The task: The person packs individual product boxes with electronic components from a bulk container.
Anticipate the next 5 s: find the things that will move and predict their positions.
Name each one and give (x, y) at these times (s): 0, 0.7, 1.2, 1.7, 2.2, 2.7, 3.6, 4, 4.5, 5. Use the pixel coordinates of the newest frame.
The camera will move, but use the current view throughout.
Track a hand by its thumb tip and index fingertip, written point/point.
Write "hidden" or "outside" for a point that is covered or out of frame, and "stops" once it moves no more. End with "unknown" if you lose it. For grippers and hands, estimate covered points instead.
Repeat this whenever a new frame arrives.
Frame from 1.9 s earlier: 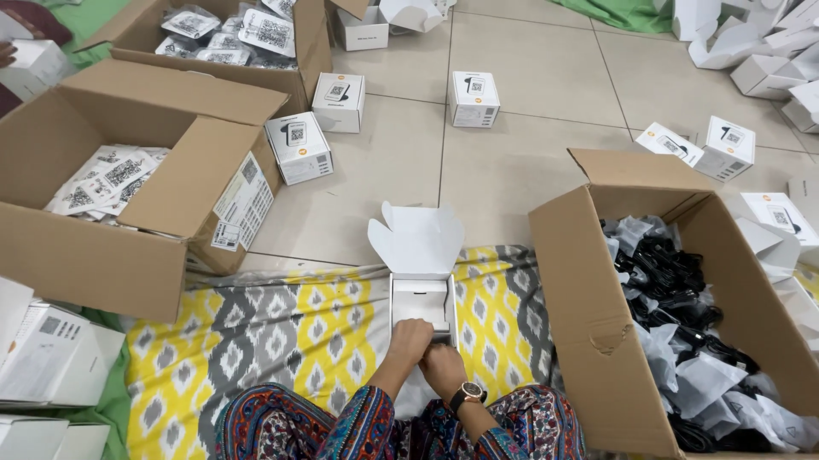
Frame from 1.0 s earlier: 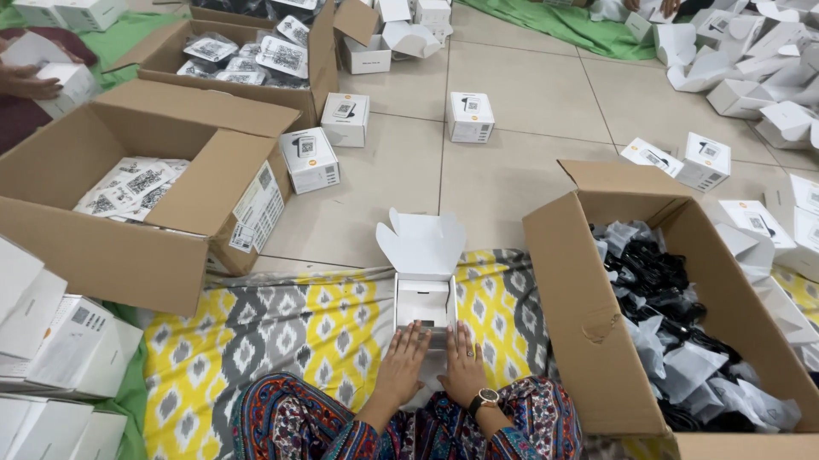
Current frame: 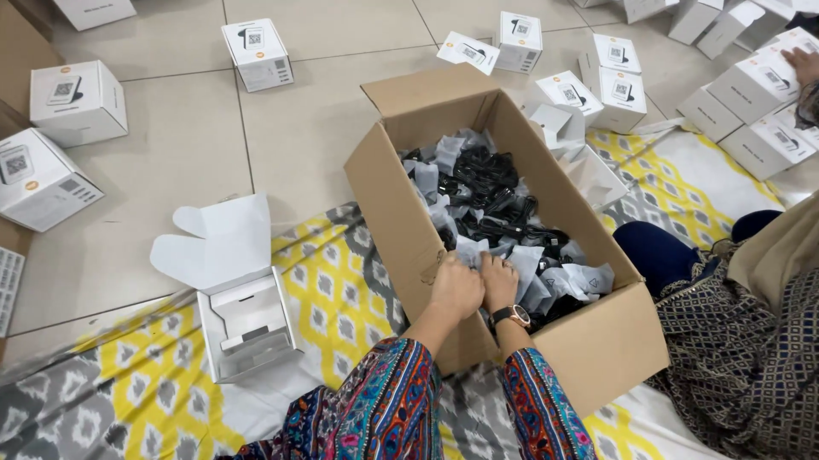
coiled black cable: hidden hidden hidden hidden (398, 250) (225, 339) (244, 320) (231, 327) (231, 327) (259, 320)
power adapter in translucent wrap: hidden hidden hidden hidden (484, 257) (410, 256) (215, 359) (238, 351) (227, 360) (215, 345)
left hand: (477, 285)/(467, 286) (454, 245)/(449, 242) (464, 247)/(456, 240) (462, 243)/(455, 244) (394, 249)/(378, 232) (220, 348)/(203, 329) (222, 377)/(178, 349) (224, 385)/(204, 350) (235, 392)/(203, 354) (226, 362)/(199, 333)
right hand: (478, 269)/(485, 253) (478, 271)/(485, 262) (481, 266)/(484, 259) (478, 265)/(485, 258) (500, 260)/(501, 253) (421, 247)/(421, 241) (216, 337)/(228, 321) (241, 355)/(246, 333) (227, 372)/(223, 339) (276, 334)/(270, 292)

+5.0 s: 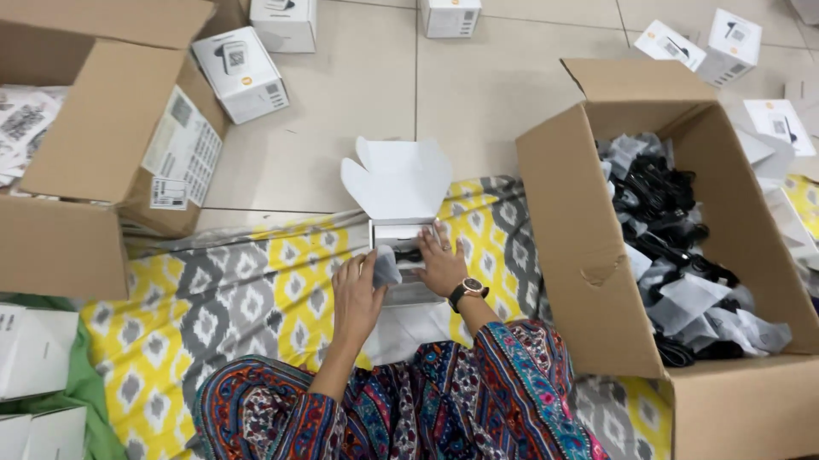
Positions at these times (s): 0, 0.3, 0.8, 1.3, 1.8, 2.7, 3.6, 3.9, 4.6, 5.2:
power adapter in translucent wrap: (386, 266) (408, 259) (409, 254) (410, 250) (410, 254) (404, 254) hidden hidden hidden hidden
left hand: (389, 284)/(374, 250) (398, 263)/(401, 251) (395, 261)/(394, 243) (407, 265)/(399, 241) (396, 260)/(397, 241) (397, 277)/(390, 273) (402, 273)/(400, 233) (391, 265)/(395, 237) (376, 264)/(372, 228) (369, 201)/(367, 214)
right hand: (415, 273)/(420, 233) (421, 270)/(419, 237) (418, 273)/(419, 238) (426, 259)/(424, 232) (425, 253)/(423, 236) (411, 278)/(438, 241) (420, 273)/(448, 235) (419, 276)/(433, 236) (414, 284)/(423, 239) (413, 287)/(424, 236)

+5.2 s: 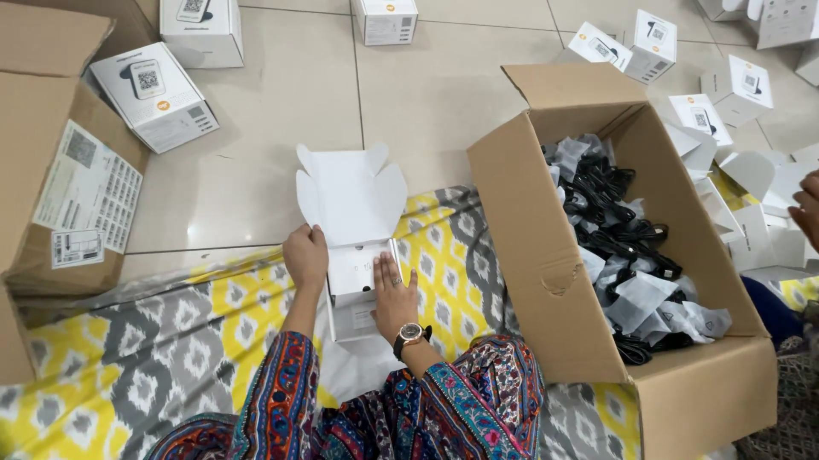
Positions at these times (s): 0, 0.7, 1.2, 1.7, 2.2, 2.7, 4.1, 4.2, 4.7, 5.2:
white JioVoiceBox product box: (362, 272) (367, 278) (363, 284) (371, 288) (373, 295) (369, 291) (372, 290) (374, 290) (370, 292) (361, 291)
left hand: (316, 227)/(315, 240) (332, 295)/(328, 287) (328, 299)/(327, 291) (339, 308)/(327, 290) (345, 308)/(321, 273) (299, 278)/(279, 259) (362, 300)/(329, 289) (362, 299)/(330, 291) (357, 317)/(345, 315) (349, 329)/(326, 309)
right hand: (371, 314)/(378, 260) (395, 284)/(401, 263) (395, 285)/(396, 285) (401, 299)/(397, 293) (399, 302)/(403, 297) (434, 242)/(436, 230) (396, 283)/(406, 294) (397, 283)/(407, 301) (393, 292)/(400, 303) (390, 303)/(392, 296)

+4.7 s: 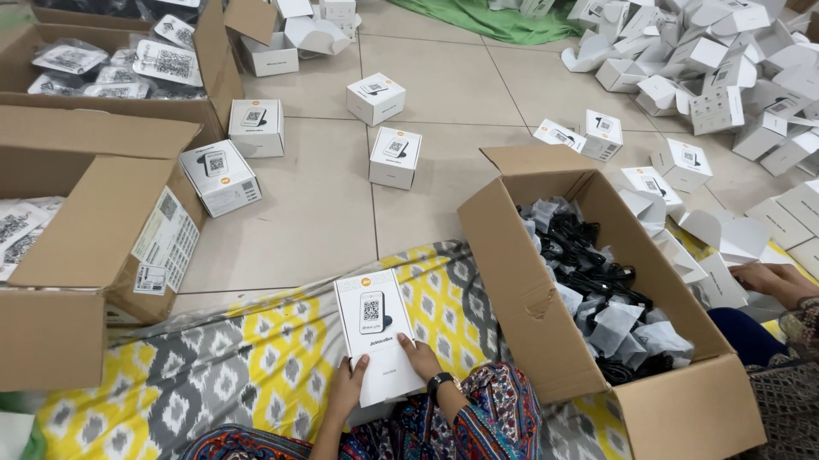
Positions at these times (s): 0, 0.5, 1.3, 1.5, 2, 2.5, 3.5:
white JioVoiceBox product box: (377, 335) (371, 329) (361, 295) (360, 300) (315, 297) outside outside
left hand: (367, 355)/(355, 359) (362, 361)/(340, 348) (340, 298)/(315, 293) (338, 312)/(314, 299) (296, 334)/(271, 331) outside outside
right hand: (398, 333)/(405, 347) (396, 337)/(397, 335) (377, 293)/(390, 291) (379, 306)/(386, 301) (346, 310)/(350, 311) outside outside

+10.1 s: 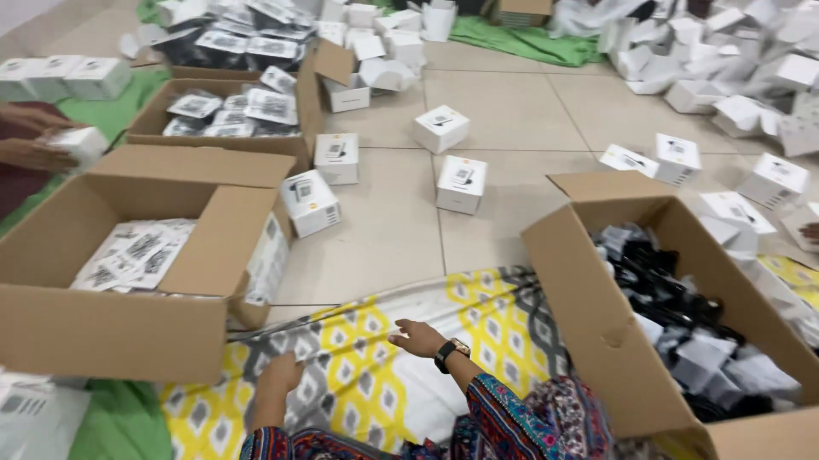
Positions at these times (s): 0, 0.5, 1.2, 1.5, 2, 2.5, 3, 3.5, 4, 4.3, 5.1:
white JioVoiceBox product box: (461, 184) (461, 184) (467, 177) (480, 212) (468, 310) (461, 326) (453, 320) (440, 327) (452, 346) (453, 355) (447, 350)
left hand: (303, 365)/(293, 363) (437, 306)/(420, 294) (483, 203)/(451, 174) (475, 221)/(446, 220) (436, 332)/(438, 290) (450, 350)/(421, 301) (426, 341)/(400, 307) (430, 351)/(434, 343) (452, 320)/(451, 317) (450, 311)/(448, 310) (424, 329)/(415, 306)
right hand: (388, 343)/(396, 322) (459, 342)/(470, 296) unknown

